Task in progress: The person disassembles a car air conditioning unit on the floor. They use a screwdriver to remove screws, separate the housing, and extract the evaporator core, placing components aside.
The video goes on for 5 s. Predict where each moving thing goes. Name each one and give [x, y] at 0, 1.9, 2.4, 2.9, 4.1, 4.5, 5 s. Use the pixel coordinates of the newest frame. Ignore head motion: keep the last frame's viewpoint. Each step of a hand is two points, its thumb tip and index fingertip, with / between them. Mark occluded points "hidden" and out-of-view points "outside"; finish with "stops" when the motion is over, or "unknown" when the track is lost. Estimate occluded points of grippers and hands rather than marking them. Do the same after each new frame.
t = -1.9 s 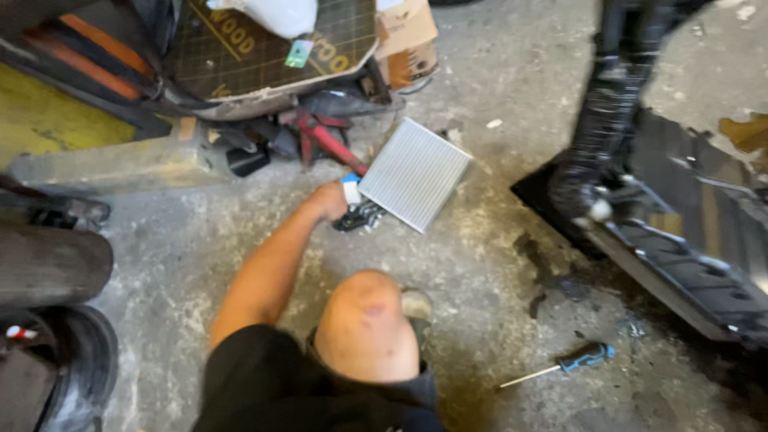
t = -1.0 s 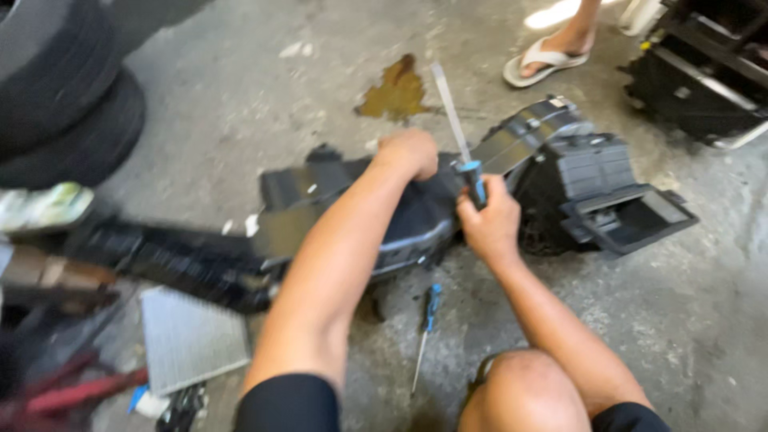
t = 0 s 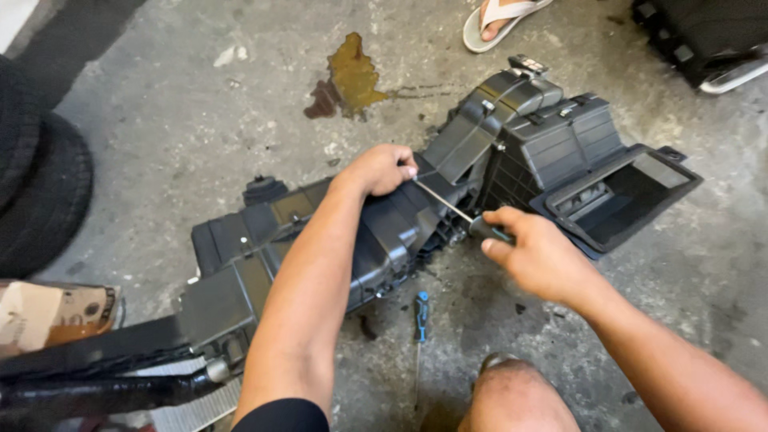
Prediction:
black plastic air conditioner housing: [402, 222] [218, 314] [409, 211] [452, 196] [457, 185] [459, 186] [455, 194]
long screwdriver with blue and black handle: [470, 221] hidden [441, 170] [578, 140] [568, 139] [567, 146] [614, 130]
left hand: [413, 173]/[411, 171] outside/[234, 427] [411, 117]/[399, 111] [505, 129]/[491, 83] [499, 114]/[494, 97] [497, 112]/[492, 98] [455, 97]/[461, 102]

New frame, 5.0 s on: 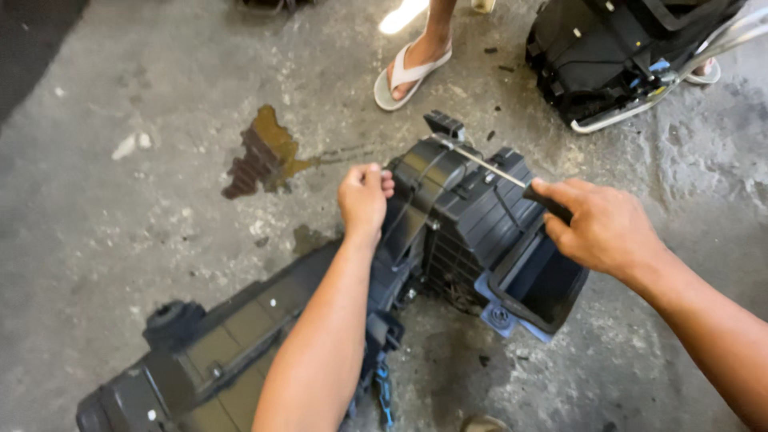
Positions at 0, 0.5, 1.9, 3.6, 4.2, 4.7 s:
black plastic air conditioner housing: [394, 258] [393, 248] [417, 242] [366, 230] [303, 316] [307, 299]
long screwdriver with blue and black handle: [522, 186] [531, 192] [545, 223] hidden [491, 197] [499, 349]
left hand: [374, 165]/[381, 167] [389, 150]/[392, 144] [416, 121]/[407, 134] outside outside outside
right hand: [546, 220]/[535, 182] [554, 229]/[537, 196] [552, 271]/[560, 233] [533, 207]/[542, 177] [512, 211]/[520, 184] [496, 313]/[493, 310]

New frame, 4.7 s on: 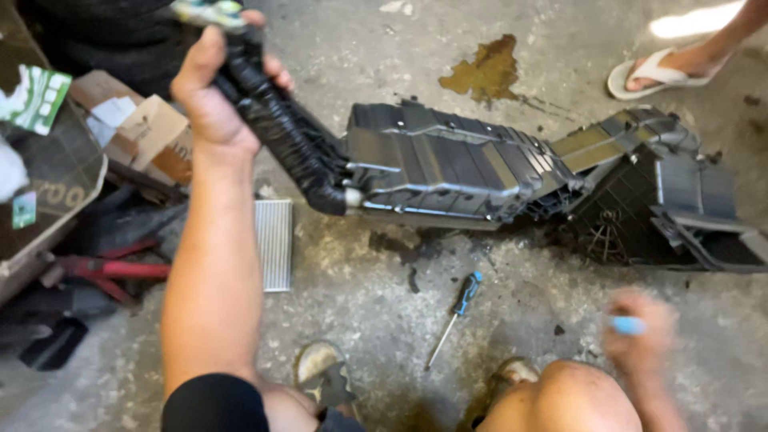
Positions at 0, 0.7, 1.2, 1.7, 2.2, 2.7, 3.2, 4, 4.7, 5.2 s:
black plastic air conditioner housing: [528, 174] [457, 178] [386, 187] [397, 199] [398, 174] [438, 177] [410, 195] [415, 181] [429, 190] [432, 189]
evaporator core with black wrapped pipes: [353, 199] [364, 199] [374, 199] [394, 183] [413, 172] [433, 161] [450, 152] [454, 170] [411, 191] [416, 191]
long screwdriver with blue and black handle: [625, 325] [523, 338] stops
screwdriver with blue and black handle: [457, 313] [459, 307] [452, 243] [293, 197] outside outside outside [60, 106] [212, 122] [216, 122]
left hand: [204, 34]/[252, 24] [230, 43]/[277, 46] [237, 66]/[290, 49] [269, 64]/outside [293, 53]/[320, 1] [287, 44]/[348, 2] [308, 58]/[348, 23] [325, 96]/[353, 78] [290, 127]/[313, 108] [309, 134]/[315, 110]
right hand: [621, 310]/[623, 304] [468, 269]/[495, 263] [480, 264]/[465, 236] outside [132, 25]/[153, 6] outside outside [187, 68]/[164, 15] [146, 115]/[98, 69] [156, 121]/[112, 81]

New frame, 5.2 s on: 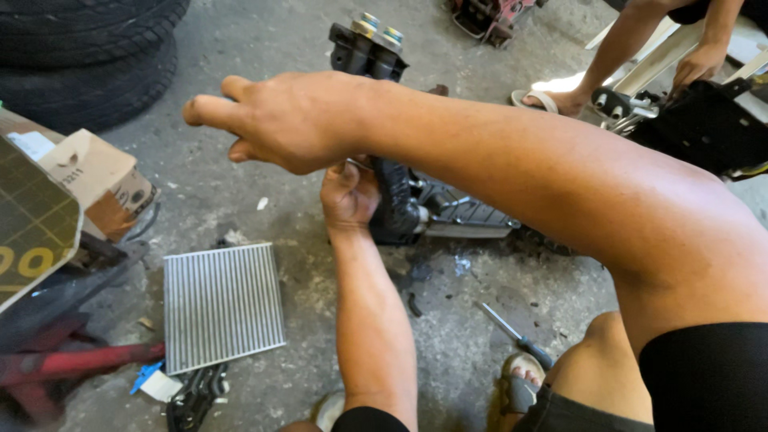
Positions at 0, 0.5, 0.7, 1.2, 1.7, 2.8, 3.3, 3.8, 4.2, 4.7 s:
black plastic air conditioner housing: [474, 214] [473, 212] [470, 211] [467, 211] [470, 216] [493, 216] [493, 210] [505, 201] [502, 199] [508, 202]
screwdriver with blue and black handle: [355, 162] [302, 139] [279, 129] [220, 103] [216, 106] [303, 170] [297, 159] [470, 44] [482, 112] [487, 122]
left hand: [349, 172]/[350, 149] [353, 170]/[355, 139] [350, 168]/[352, 140] [345, 165]/[350, 136] [342, 158]/[351, 133] [348, 181]/[362, 162] [339, 148]/[356, 121] [366, 127]/[402, 108] [333, 118]/[395, 101] [339, 85]/[370, 62]
right hand: [237, 162]/[188, 120] [250, 178]/[203, 139] [247, 176]/[203, 136] [239, 161]/[192, 113] [246, 156]/[212, 112] [240, 151]/[197, 150] [232, 156]/[209, 124] outside [382, 88]/[398, 49] [377, 83]/[399, 55]

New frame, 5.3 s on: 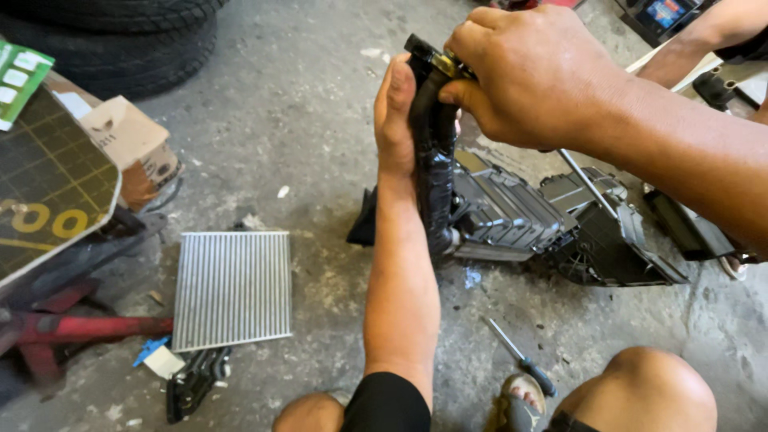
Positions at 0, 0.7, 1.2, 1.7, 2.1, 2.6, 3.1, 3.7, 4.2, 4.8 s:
black plastic air conditioner housing: [540, 222] [570, 213] [576, 203] [508, 201] [533, 201] [534, 187] [520, 183] stops
evaporator core with black wrapped pipes: [452, 242] [455, 219] [452, 207] [385, 211] [410, 210] [404, 185] [407, 188] [409, 187] [412, 193] [400, 193]
screwdriver with blue and black handle: [570, 162] [640, 369] [655, 413] [604, 416] [593, 389] hidden hidden hidden hidden hidden
left hand: [395, 70]/[426, 55] [361, 36]/[418, 46] [403, 103]/[382, 67] [289, 127]/[289, 119] [315, 136]/[313, 140] [334, 161]/[330, 161] [327, 160]/[332, 159] [332, 151]/[333, 155] [334, 166]/[337, 167] [405, 222]/[407, 233]

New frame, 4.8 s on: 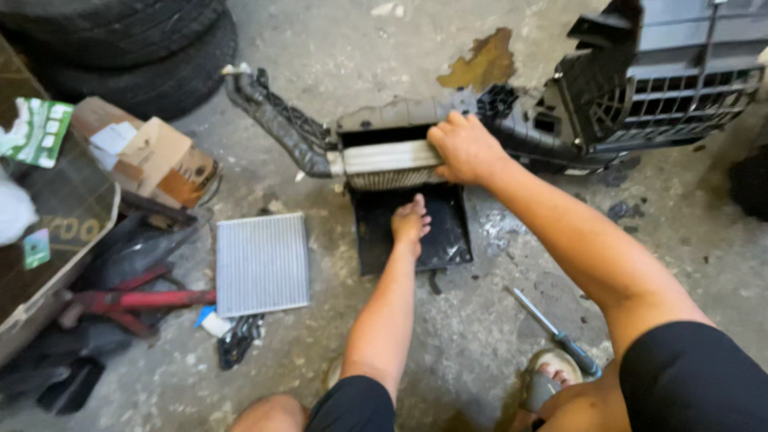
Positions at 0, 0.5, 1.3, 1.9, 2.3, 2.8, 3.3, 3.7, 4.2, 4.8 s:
left hand: [412, 189]/[418, 200] [423, 170]/[427, 176] [427, 168]/[429, 171] [433, 172]/[437, 174] [430, 174]/[432, 178] [429, 174]/[435, 176] [429, 174]/[433, 173] [427, 175]/[436, 183] [429, 179]/[434, 184] [426, 174]/[431, 178]

